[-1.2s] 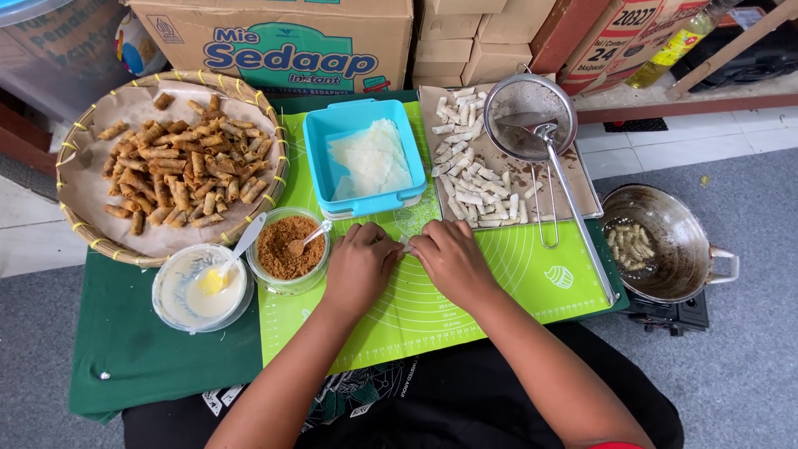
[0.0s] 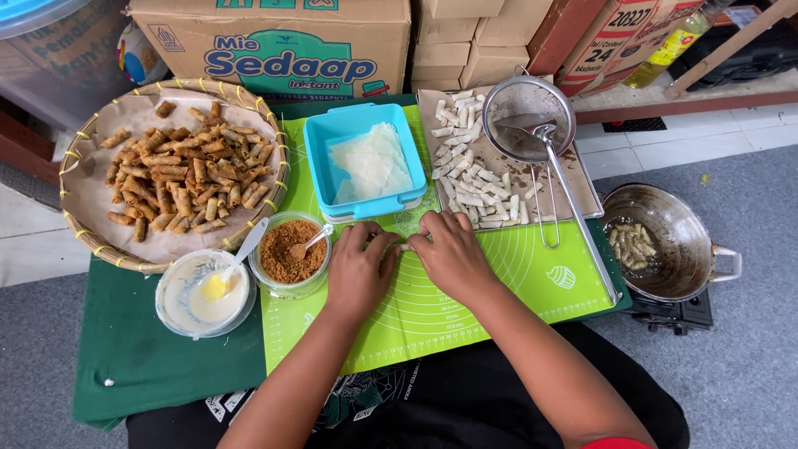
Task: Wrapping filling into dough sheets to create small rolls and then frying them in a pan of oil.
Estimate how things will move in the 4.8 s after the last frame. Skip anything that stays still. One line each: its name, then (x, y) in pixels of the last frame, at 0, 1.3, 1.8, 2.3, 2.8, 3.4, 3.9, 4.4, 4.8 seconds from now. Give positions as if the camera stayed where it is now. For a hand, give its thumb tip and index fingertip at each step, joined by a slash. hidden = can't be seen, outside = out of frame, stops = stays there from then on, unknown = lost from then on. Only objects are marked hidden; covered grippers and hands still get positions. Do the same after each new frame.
small white dough roll: (403, 246) (406, 251) (412, 254) (422, 250) (482, 221) (518, 186) (510, 190) hidden hidden
left hand: (396, 246)/(394, 239) (402, 249)/(400, 248) (407, 256)/(406, 253) (415, 254)/(413, 253) (444, 250)/(441, 221) (471, 231)/(465, 204) (464, 234)/(458, 206) (470, 247)/(471, 222) (381, 198)/(379, 173)
right hand: (414, 244)/(418, 247) (416, 251)/(419, 245) (419, 256)/(422, 252) (430, 254)/(429, 248) (479, 222)/(474, 211) (525, 192)/(513, 180) (519, 198)/(503, 184) (490, 215)/(480, 213) (419, 182)/(412, 172)

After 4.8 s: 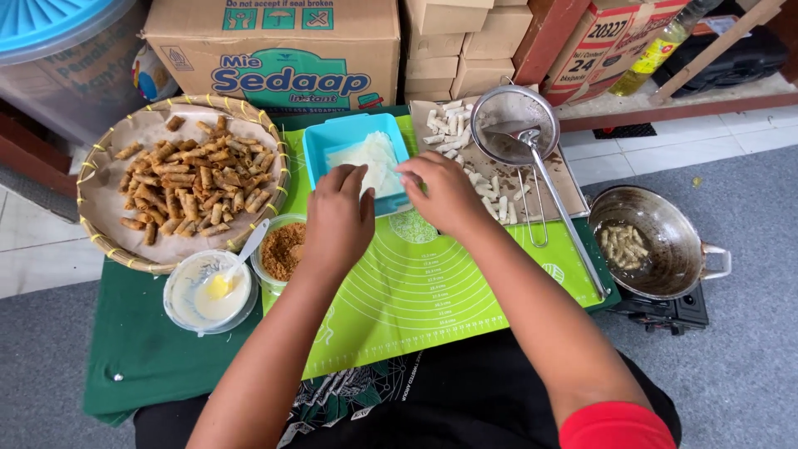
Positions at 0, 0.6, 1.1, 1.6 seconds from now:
left hand: (370, 197)/(367, 174) (337, 183)/(344, 160) (340, 181)/(346, 159) (348, 177)/(345, 151)
right hand: (405, 181)/(399, 173) (370, 183)/(374, 172) (370, 180)/(376, 181) (366, 176)/(366, 173)

